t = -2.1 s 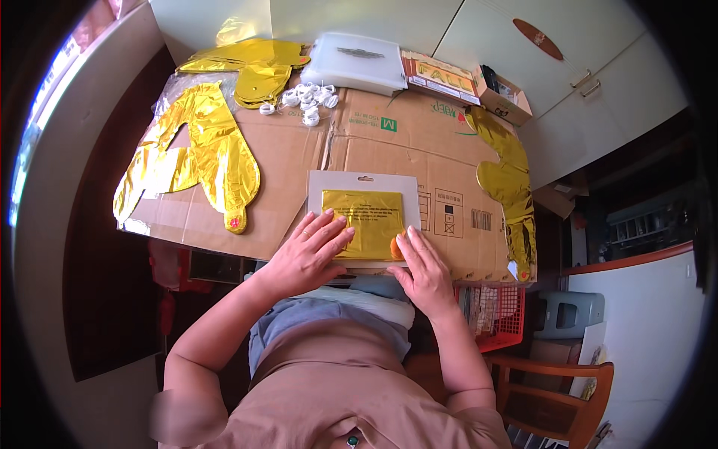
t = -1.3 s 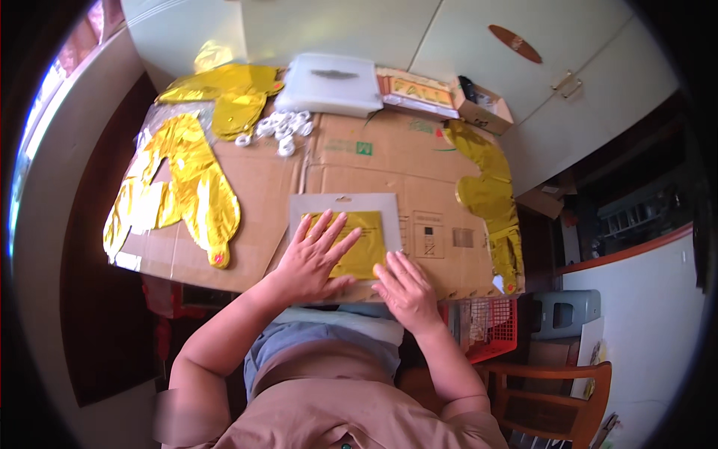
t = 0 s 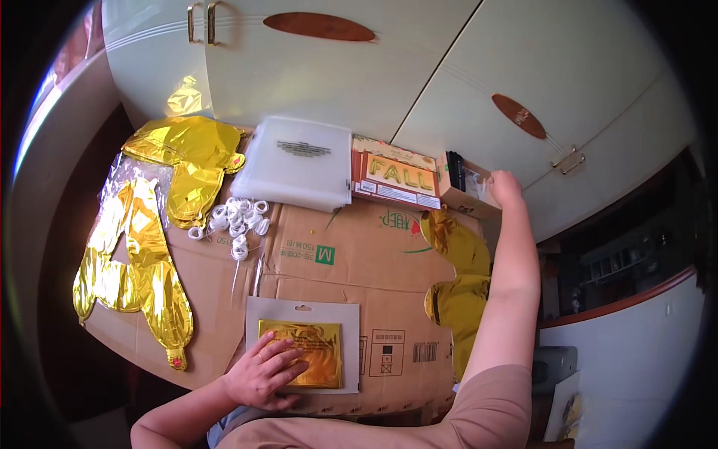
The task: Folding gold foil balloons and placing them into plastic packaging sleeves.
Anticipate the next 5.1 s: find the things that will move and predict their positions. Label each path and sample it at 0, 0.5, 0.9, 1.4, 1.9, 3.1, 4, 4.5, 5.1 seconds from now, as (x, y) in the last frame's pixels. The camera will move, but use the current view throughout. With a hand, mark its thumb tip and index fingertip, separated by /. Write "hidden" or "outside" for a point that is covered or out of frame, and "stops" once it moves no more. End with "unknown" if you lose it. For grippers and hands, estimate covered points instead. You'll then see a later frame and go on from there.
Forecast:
thin translucent straw: hidden hidden hidden (333, 406) (356, 369) (345, 375) stops
left hand: (296, 397)/(306, 365) (292, 399)/(302, 370) (297, 391)/(302, 379) (297, 385)/(302, 379) (300, 385)/(301, 381) stops
right hand: (492, 182)/(491, 181) (478, 184)/(478, 183) (446, 306)/(441, 295) (350, 414)/(352, 409) (352, 384)/(355, 383) (352, 411)/(356, 407) (355, 412)/(361, 412) outside (354, 416)/(358, 417)

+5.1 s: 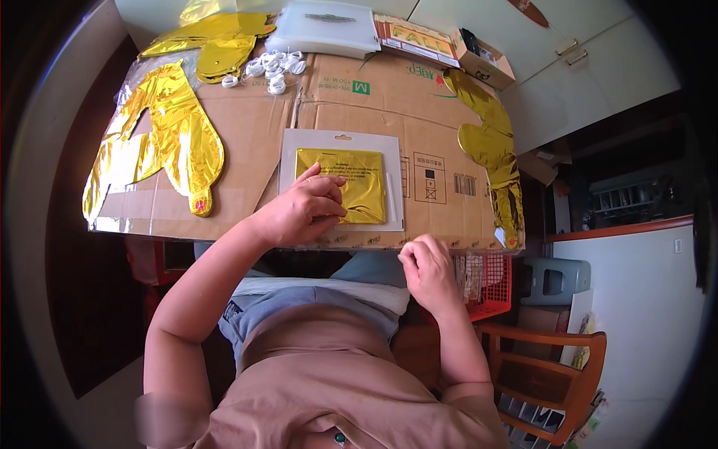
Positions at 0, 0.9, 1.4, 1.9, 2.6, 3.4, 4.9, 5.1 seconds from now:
plastic sleeve with folded gold balloons: (342, 182) (342, 182) (342, 182) (342, 182) (332, 186) (338, 199) (333, 193) (329, 194)
thin adhesive backing strip: (401, 246) (375, 261) (332, 284) hidden hidden hidden hidden hidden
left hand: (333, 221)/(340, 217) (334, 218)/(342, 213) (331, 232)/(344, 220) (316, 285)/(324, 274) (142, 269)/(130, 254) (284, 255)/(301, 232) (346, 268)/(371, 232) (339, 252)/(352, 208)
right hand: (401, 257)/(406, 255) (380, 277)/(384, 276) (356, 301)/(363, 298) (377, 241)/(377, 228) (375, 233)/(372, 213) (389, 253)/(390, 244) (383, 233)/(402, 233) (390, 236)/(406, 238)

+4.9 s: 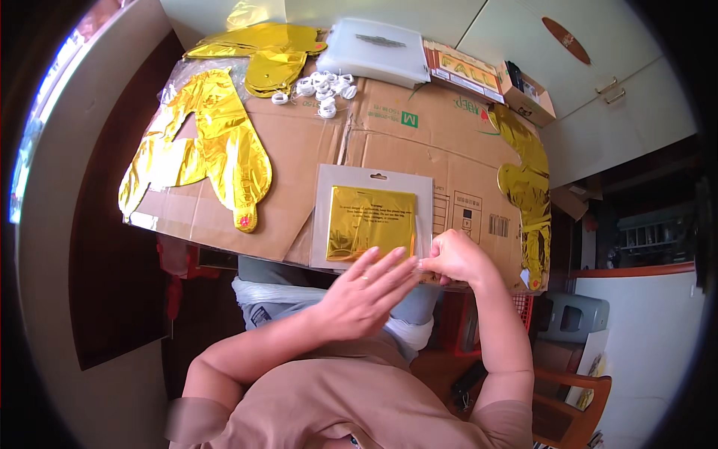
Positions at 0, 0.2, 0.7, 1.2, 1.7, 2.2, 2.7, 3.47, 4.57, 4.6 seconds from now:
plastic sleeve with folded gold balloons: (374, 221) (370, 221) (372, 218) (397, 289) (575, 316) hidden hidden hidden hidden hidden
gold foil letter A balloon: (209, 146) (209, 146) (209, 146) (209, 146) (209, 146) (208, 139) (201, 145) (199, 142) (167, 78) (165, 73)
left hand: (379, 296)/(408, 267) (373, 278)/(391, 240) (364, 270)/(377, 233) (343, 310)/(363, 284) (281, 243)/(287, 227) (240, 225)/(249, 205) (245, 216)/(246, 211) (256, 199)/(241, 181) (236, 146)/(230, 113) (235, 143)/(229, 110)
right hand: (417, 265)/(435, 268) (423, 268)/(437, 272) (364, 260)/(392, 214) (452, 307)/(470, 271) (571, 339)/(569, 336) (506, 320)/(507, 313) (354, 191)/(339, 179) (250, 187)/(256, 188) (128, 22)/(134, 21) (125, 16)/(131, 14)

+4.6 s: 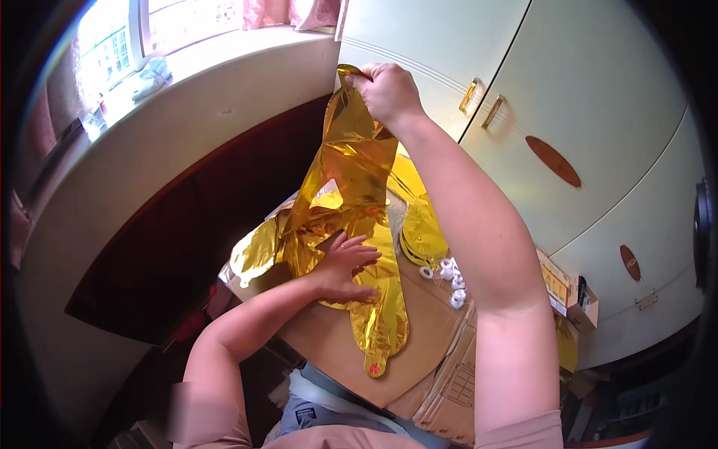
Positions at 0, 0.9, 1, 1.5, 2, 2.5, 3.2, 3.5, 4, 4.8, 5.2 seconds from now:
gold foil letter A balloon: (340, 175) (434, 76) (458, 84) (568, 319) (494, 388) (482, 386) (474, 366) stops
gold foil letter L balloon: (415, 204) (415, 204) (415, 204) (415, 204) (415, 204) (415, 204) (416, 186) stops
left hand: (374, 288)/(378, 253) (354, 263)/(363, 240) (352, 262)/(362, 240) (400, 248)/(403, 237) (448, 381)/(473, 353) (410, 383)/(422, 353) (450, 237)/(452, 225) (446, 232)/(449, 231) (447, 233)/(452, 229) (447, 222)/(455, 218) (448, 222)/(445, 217)
right hand: (345, 80)/(347, 82) outside/(500, 3) outside/(515, 9) (539, 412)/(542, 406) (506, 435)/(501, 428) (495, 379)/(506, 361) (495, 253)/(493, 250) (465, 227)/(460, 227) (461, 225)/(455, 221) (455, 225)/(455, 223) (456, 214)/(455, 213)

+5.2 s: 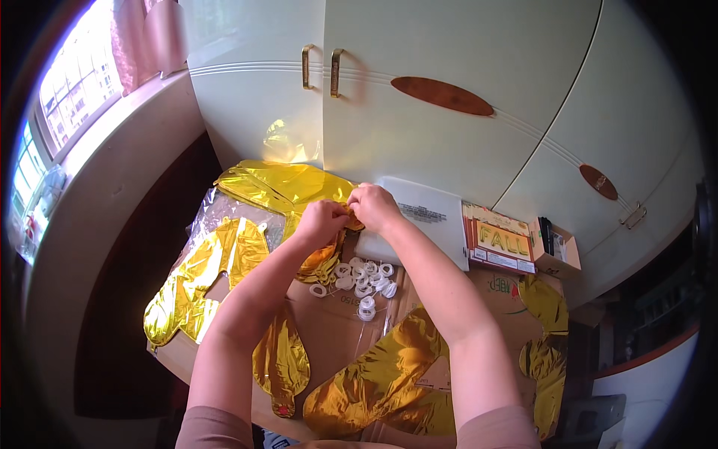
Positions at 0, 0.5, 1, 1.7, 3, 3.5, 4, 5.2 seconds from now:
gold foil letter L balloon: (305, 190) (309, 196) (237, 153) (334, 235) (459, 338) (447, 326) (448, 324) (433, 320)
gold foil letter F balloon: (545, 354) (545, 354) (545, 354) (545, 354) (545, 354) (545, 354) (545, 354) (541, 338)
left hand: (346, 217)/(342, 212) (295, 179)/(289, 182) (100, 148)/(106, 148) (92, 306)/(60, 139) (426, 415)/(419, 372) (420, 410)/(420, 387) (420, 399)/(428, 381) (533, 421)/(536, 416)
right hand: (352, 205)/(352, 203) (345, 224)/(339, 221) (354, 229)/(345, 220) (401, 345)/(440, 289) (516, 287)/(517, 289) (508, 290)/(509, 290) (515, 291)/(520, 289) (555, 395)/(551, 399)

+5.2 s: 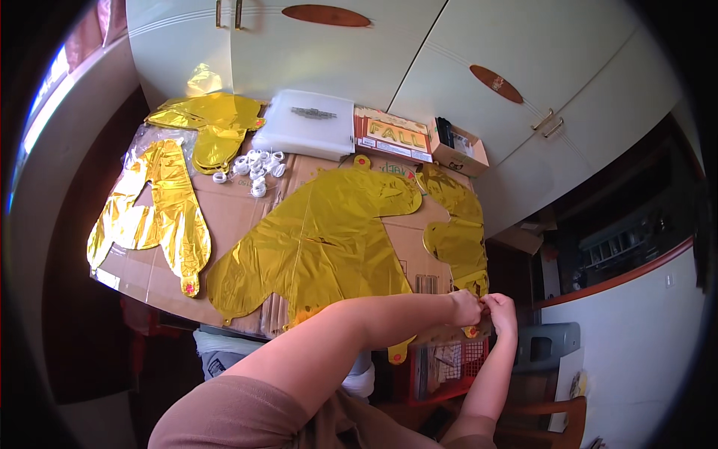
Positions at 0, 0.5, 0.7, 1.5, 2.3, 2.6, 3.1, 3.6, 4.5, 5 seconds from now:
gold foil letter F balloon: (460, 239) (459, 239) (459, 239) (458, 239) (472, 105) (443, 35) (432, 71) (350, 240) (361, 254) (357, 255)
left hand: (464, 320)/(467, 315) (474, 308)/(472, 297) (475, 304)/(471, 297) (471, 289)/(467, 284) (469, 57)/(457, 53) outside outside (257, 339)/(267, 324) (299, 338)/(302, 317) (322, 355)/(324, 330)
right hand: (486, 296)/(482, 300) (486, 295)/(481, 299) (487, 297)/(482, 300) (480, 278)/(483, 280) (463, 288)/(473, 276) (462, 282)/(477, 266) (384, 172)/(332, 169) (416, 175)/(418, 177) (356, 178)/(359, 169) (350, 176)/(354, 164)

